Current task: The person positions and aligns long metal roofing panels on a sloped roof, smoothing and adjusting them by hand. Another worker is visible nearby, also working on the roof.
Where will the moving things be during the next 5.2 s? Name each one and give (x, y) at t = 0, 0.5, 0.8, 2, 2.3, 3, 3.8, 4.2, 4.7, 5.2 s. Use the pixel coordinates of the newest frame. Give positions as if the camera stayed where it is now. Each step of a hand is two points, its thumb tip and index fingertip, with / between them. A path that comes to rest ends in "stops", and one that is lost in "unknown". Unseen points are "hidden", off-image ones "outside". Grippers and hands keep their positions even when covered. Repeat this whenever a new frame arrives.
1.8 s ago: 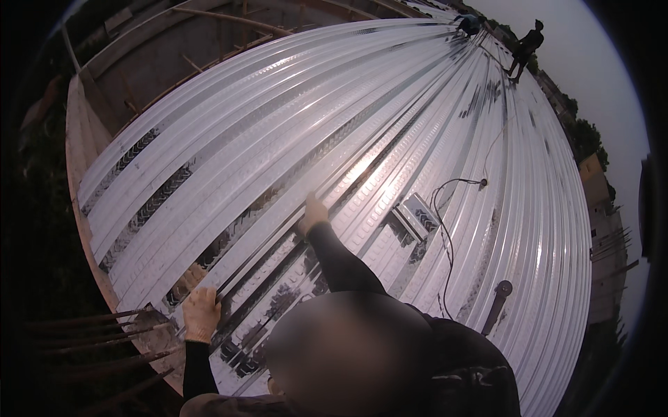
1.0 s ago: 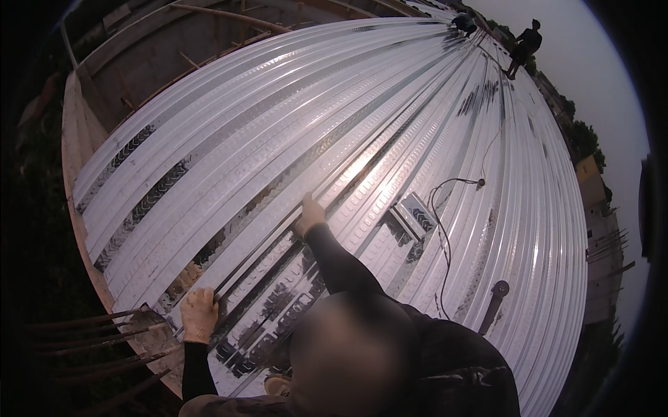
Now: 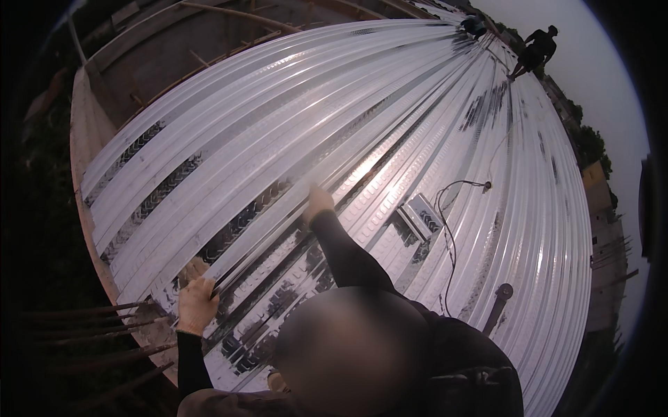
long corrugated metal roofing panel: (297, 153) (301, 150) (296, 157) (297, 158) (239, 215) (236, 217) (294, 166) (294, 166) (298, 156) (300, 152)
left hand: (214, 294)/(209, 285) (213, 294)/(207, 286) (220, 299)/(214, 289) (222, 302)/(216, 293) (232, 294)/(226, 288) (234, 290)/(228, 285) (227, 294)/(219, 290) (227, 291)/(221, 289) (225, 292)/(218, 286) (225, 285)/(221, 280)
right hand: (304, 184)/(306, 185) (306, 193)/(315, 185) (308, 188)/(310, 186) (310, 188)/(306, 196) (308, 209)/(323, 190) (315, 208)/(324, 196) (302, 209)/(305, 211) (383, 151)/(383, 152) (482, 79)/(476, 84) (331, 206)/(335, 204)

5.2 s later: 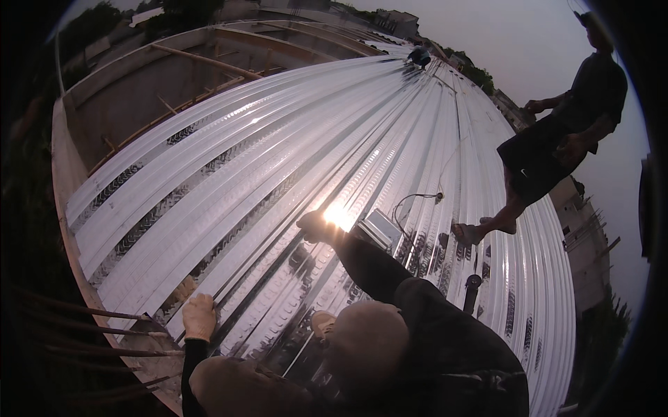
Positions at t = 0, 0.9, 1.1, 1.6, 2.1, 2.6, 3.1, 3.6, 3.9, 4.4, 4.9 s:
long corrugated metal roofing panel: (269, 182) (275, 180) (270, 178) (267, 174) (265, 171) (268, 183) (266, 187) (266, 187) (261, 192) (233, 235) (230, 235)
left hand: (211, 308)/(206, 303) (212, 325)/(208, 318) (213, 325)/(209, 317) (204, 318)/(199, 307) (196, 311)/(190, 300) (210, 325)/(204, 314) (215, 327)/(208, 317) (214, 327)/(206, 317) (213, 319)/(210, 314) (215, 310)/(214, 308) (216, 308)/(216, 306)
right hand: (300, 229)/(303, 227) (303, 209)/(304, 205) (304, 212)/(308, 203) (314, 198)/(316, 194) (314, 179)/(315, 181) (311, 192)/(309, 197) (308, 206)/(309, 202) (312, 197)/(314, 200) (315, 202)/(317, 203) (315, 194)/(315, 195) (309, 190)/(311, 195)

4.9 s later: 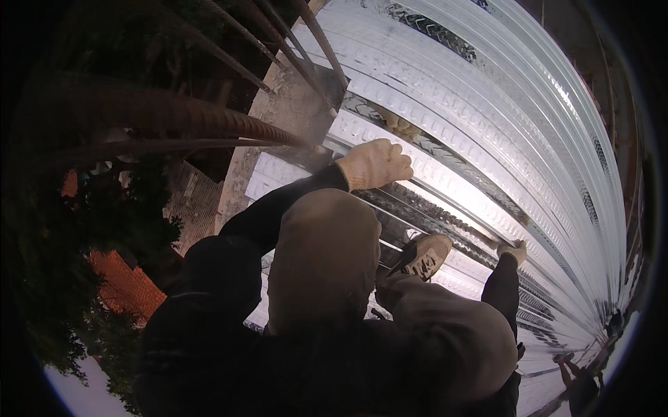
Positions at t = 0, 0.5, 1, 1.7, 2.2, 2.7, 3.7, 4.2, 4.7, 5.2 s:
long corrugated metal roofing panel: (475, 162) (497, 168) (483, 163) (486, 162) (500, 172) (533, 204) (544, 192) (546, 184) (546, 179) (526, 159)
left hand: (394, 173)/(396, 173) (395, 189)/(402, 173) (401, 193)/(394, 176) (402, 179)/(398, 173) (395, 179)/(394, 174) (391, 110)/(394, 92) (387, 115)/(386, 95) (385, 117)/(387, 97) (388, 118)/(389, 99) (399, 120)/(400, 105)
right hand: (521, 239)/(516, 241) (432, 65)/(457, 40) (396, 73)/(419, 57) (393, 75)/(413, 58) (401, 93)/(419, 76) (474, 140)/(495, 134) (469, 143)/(492, 136) (470, 144)/(492, 137) (471, 145)/(493, 137) (473, 150)/(494, 140)

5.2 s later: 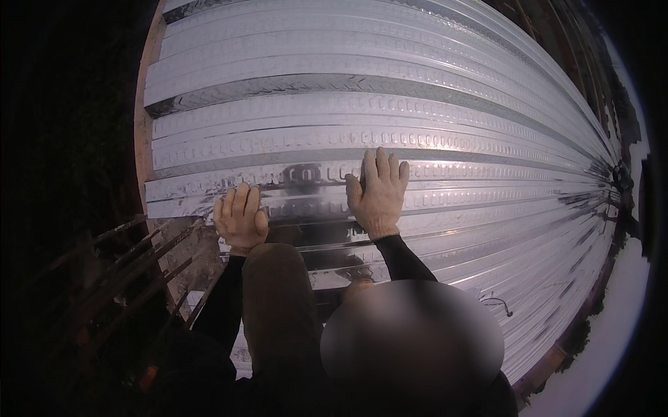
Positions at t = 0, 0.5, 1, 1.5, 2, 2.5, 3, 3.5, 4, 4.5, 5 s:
long corrugated metal roofing panel: (417, 151) (417, 171) (401, 173) (428, 176) (408, 182) (368, 173) (360, 173) (360, 171) (379, 174) (450, 181) (465, 174)
left hand: (258, 208)/(254, 189) (272, 218)/(268, 200) (267, 212)/(254, 194) (268, 208)/(253, 187) (259, 193)/(240, 170) (257, 185)/(238, 164) (261, 191)/(243, 169) (256, 191)/(243, 169) (246, 186)/(236, 164) (256, 190)/(246, 166) (338, 233)/(351, 215)
right hand: (351, 178)/(370, 152) (359, 160)/(374, 141) (337, 190)/(348, 169) (399, 208)/(414, 190) (437, 271)/(451, 263) (368, 198)/(385, 174) (333, 182)/(347, 150) (333, 175)/(357, 143) (401, 199)/(426, 178) (379, 201)/(402, 182) (393, 200)/(416, 180)

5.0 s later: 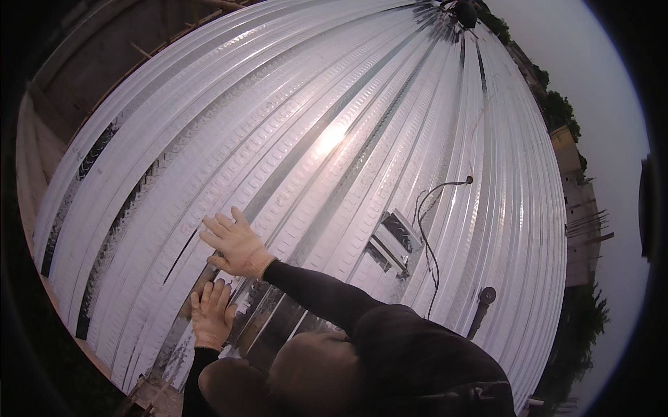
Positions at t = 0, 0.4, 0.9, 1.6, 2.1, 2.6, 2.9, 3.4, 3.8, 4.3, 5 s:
long corrugated metal roofing panel: (282, 156) (288, 139) (274, 163) (255, 179) stops
left hand: (233, 308)/(225, 288) (233, 313)/(226, 293) (232, 310)/(226, 291) (225, 309)/(218, 287) (232, 305)/(223, 277) (238, 299)/(226, 268) (236, 297)/(225, 269) (245, 303)/(214, 279) (243, 275)/(227, 262) (354, 137)/(344, 126) (367, 105)/(364, 95)
right hand: (211, 255)/(204, 226) (265, 160)/(282, 135) (242, 187)/(247, 164) (409, 287)/(409, 279) (378, 311)/(374, 303) (379, 308)/(372, 298) (380, 309)/(374, 300) (378, 316)/(376, 307) (372, 315)/(376, 308) (373, 319)/(376, 310) (376, 322)/(372, 314)

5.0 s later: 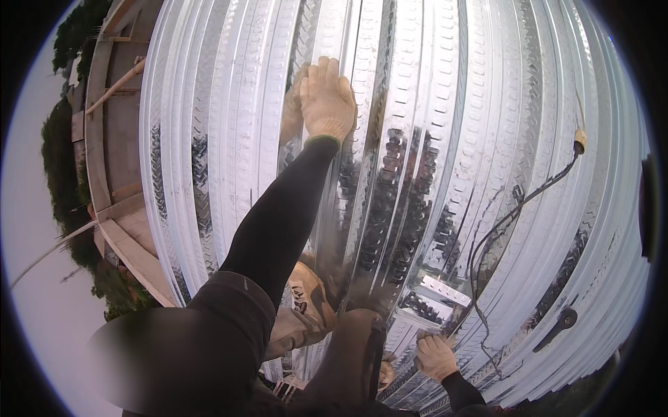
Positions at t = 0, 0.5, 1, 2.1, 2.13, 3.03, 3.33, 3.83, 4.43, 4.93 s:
left hand: (346, 79)/(334, 59) (356, 89)/(342, 70) (358, 100)/(341, 77) outside outside outside outside outside outside outside
right hand: (415, 359)/(417, 347) outside outside (405, 30)/(418, 6) (405, 31)/(418, 7) outside outside outside outside unknown

